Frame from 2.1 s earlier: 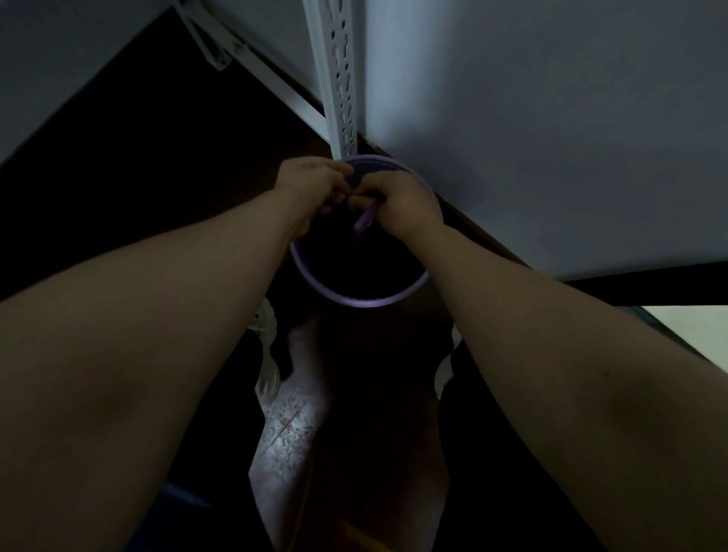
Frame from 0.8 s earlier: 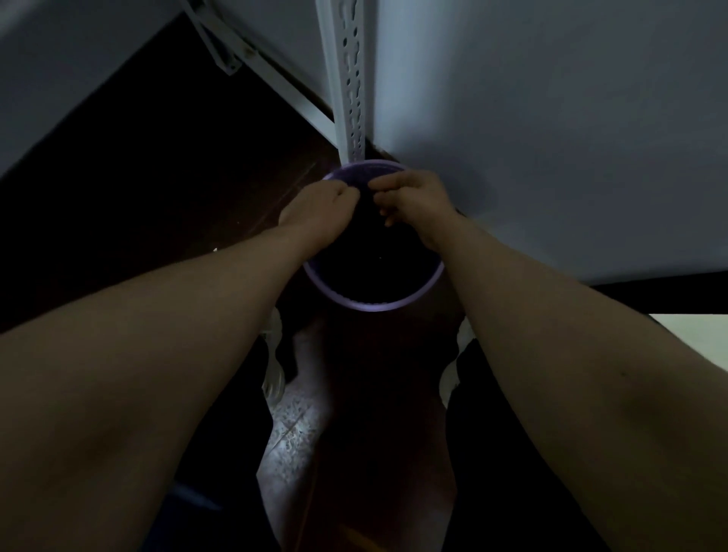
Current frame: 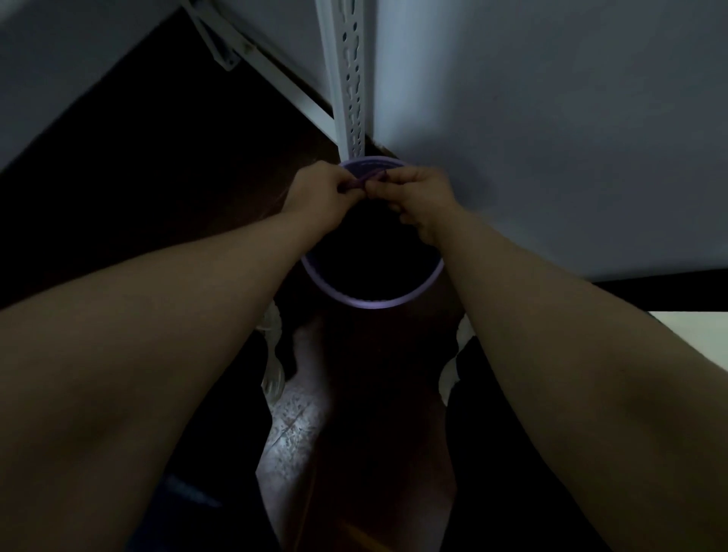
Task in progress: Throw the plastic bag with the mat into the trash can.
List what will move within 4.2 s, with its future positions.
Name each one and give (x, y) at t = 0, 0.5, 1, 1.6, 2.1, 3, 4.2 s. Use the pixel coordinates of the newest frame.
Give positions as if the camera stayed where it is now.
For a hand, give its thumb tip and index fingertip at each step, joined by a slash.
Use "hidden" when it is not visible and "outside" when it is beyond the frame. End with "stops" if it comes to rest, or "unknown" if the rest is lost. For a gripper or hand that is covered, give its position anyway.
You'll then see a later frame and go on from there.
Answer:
dark plastic bag with purple ties: (369, 240) (368, 244) (370, 252) (369, 246) (369, 246) (376, 238) (372, 218)
left hand: (361, 185)/(357, 183) (336, 201)/(339, 187) (352, 217)/(368, 192) (344, 187)/(373, 182) (357, 202)/(354, 190) (350, 216)/(348, 183) unknown
right hand: (367, 190)/(370, 182) (366, 201)/(366, 189) (363, 205)/(353, 200) (375, 191)/(368, 185) (376, 202)/(367, 198) (387, 210)/(419, 194) unknown

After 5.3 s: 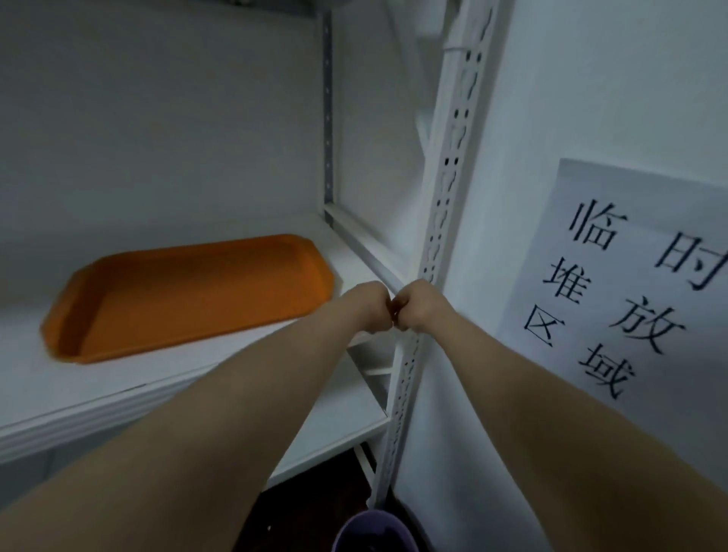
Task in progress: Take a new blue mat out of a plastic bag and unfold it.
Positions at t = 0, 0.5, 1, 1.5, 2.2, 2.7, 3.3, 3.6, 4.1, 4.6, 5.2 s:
blue mat with white inner side: hidden outside outside outside outside outside outside outside (23, 299) (26, 284) outside
left hand: (381, 321)/(383, 325) (183, 280)/(187, 278) outside outside outside outside outside outside outside outside outside
right hand: (406, 323)/(389, 316) (231, 280)/(227, 262) (33, 277)/(29, 263) outside outside outside outside outside outside outside outside

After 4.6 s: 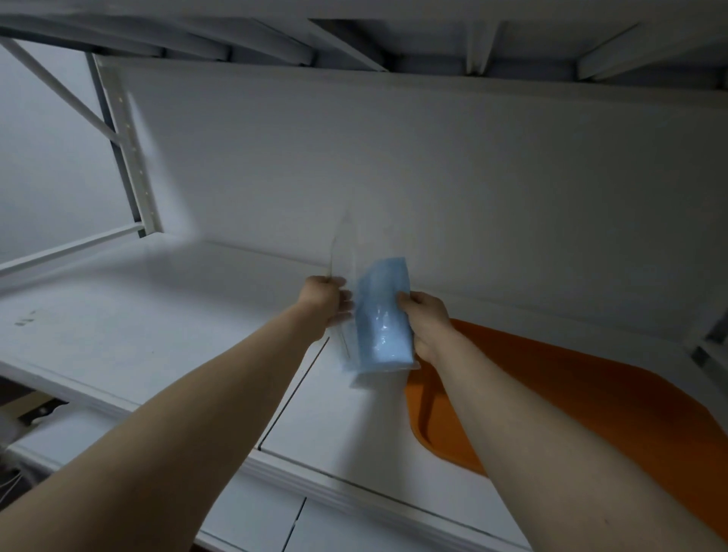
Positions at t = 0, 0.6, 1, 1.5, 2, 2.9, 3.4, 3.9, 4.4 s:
clear zip bag: (366, 302) (307, 314) (280, 316) (295, 343) (309, 376) (310, 373) (314, 368) (333, 367) (347, 349)
blue mat with white inner side: (382, 318) (332, 312) (308, 316) (310, 324) (303, 324) (289, 328) (293, 326) (295, 327) (331, 347)
left hand: (338, 285)/(347, 284) (261, 293)/(270, 298) (275, 338)/(280, 342) (295, 308)/(295, 316) (327, 353)/(302, 351) (361, 333)/(368, 332) (370, 331)/(370, 328) (361, 343)/(351, 320) (333, 314)/(334, 325)
right hand: (395, 294)/(390, 299) (355, 293)/(379, 265) (306, 356)/(317, 318) (329, 360)/(316, 361) (384, 323)/(386, 312) (373, 327)/(371, 325) (368, 320)/(372, 326) (383, 348)/(389, 334) (406, 348)/(395, 330)

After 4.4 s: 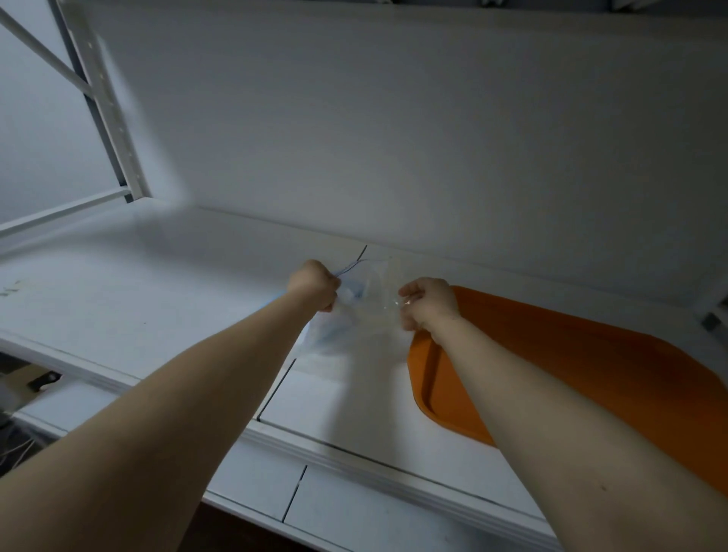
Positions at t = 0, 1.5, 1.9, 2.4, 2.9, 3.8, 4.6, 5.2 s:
clear zip bag: (347, 319) (394, 328) (422, 339) (439, 342) (427, 341) (389, 319) (342, 302) (342, 302)
blue mat with white inner side: (330, 316) (372, 294) (406, 310) (419, 321) (419, 328) (448, 312) (480, 293) (498, 302)
left hand: (332, 282)/(334, 293) (347, 259)/(344, 264) (403, 259)/(390, 274) (409, 267)/(399, 269) (422, 288)/(409, 285) (354, 282)/(344, 280) (380, 304)/(399, 294) (497, 353)/(475, 287)
right hand: (409, 317)/(397, 298) (485, 285)/(475, 289) (517, 297)/(506, 305) (518, 295)/(521, 301) (481, 316)/(483, 304) (495, 314)/(488, 310) (503, 302)/(515, 300) (516, 301)/(527, 291)

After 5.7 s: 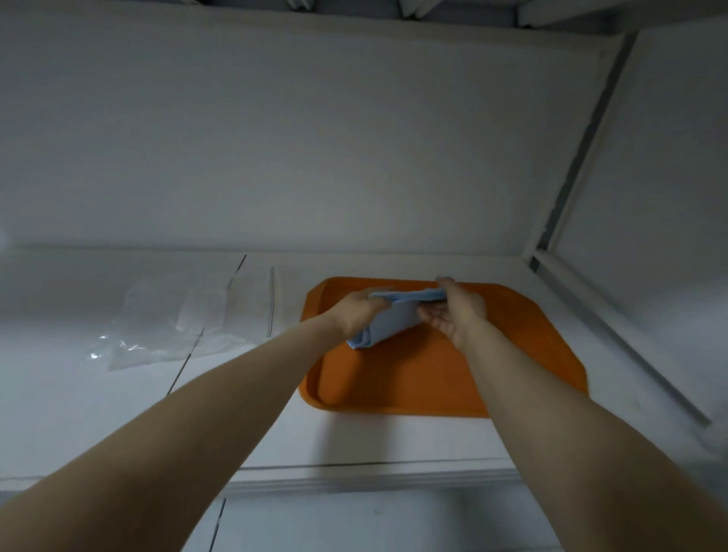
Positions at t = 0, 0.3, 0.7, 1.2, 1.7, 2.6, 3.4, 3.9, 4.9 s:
blue mat with white inner side: (394, 314) (403, 317) (415, 327) (418, 354) (414, 347) (422, 324) (412, 354) (405, 345) (447, 338)
left hand: (390, 298)/(389, 294) (384, 292)/(385, 300) (399, 294)/(399, 304) (367, 320)/(363, 294) (428, 398)/(420, 349) (381, 263)/(375, 271) (411, 397)/(405, 354) (409, 404)/(406, 361) (450, 388)/(419, 347)
right hand: (438, 280)/(432, 295) (453, 289)/(442, 311) (439, 289)/(444, 307) (477, 340)/(453, 316) (465, 362)/(457, 338) (495, 329)/(494, 326) (441, 401)/(427, 351) (434, 375)/(428, 360) (571, 322)/(579, 316)

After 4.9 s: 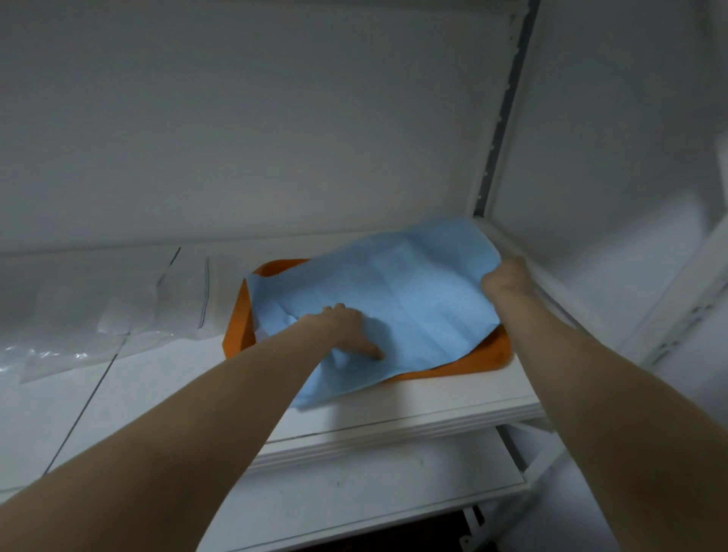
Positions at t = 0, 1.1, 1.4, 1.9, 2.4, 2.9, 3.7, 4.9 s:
blue mat with white inner side: (381, 307) (362, 322) (362, 320) (369, 324) (373, 330) (372, 328) (324, 287) (381, 342)
left hand: (383, 355)/(356, 320) (244, 287)/(243, 283) (271, 264)/(267, 279) (348, 289)/(343, 283) (329, 285)/(333, 294) (324, 243)/(321, 274) (224, 249)/(217, 254) (340, 336)/(320, 321)
right hand: (491, 280)/(501, 273) (376, 310)/(375, 310) (372, 306)/(373, 310) (352, 286)/(348, 285) (348, 270)/(355, 279) (407, 292)/(404, 285) (419, 237)/(414, 208) (436, 322)/(427, 299)

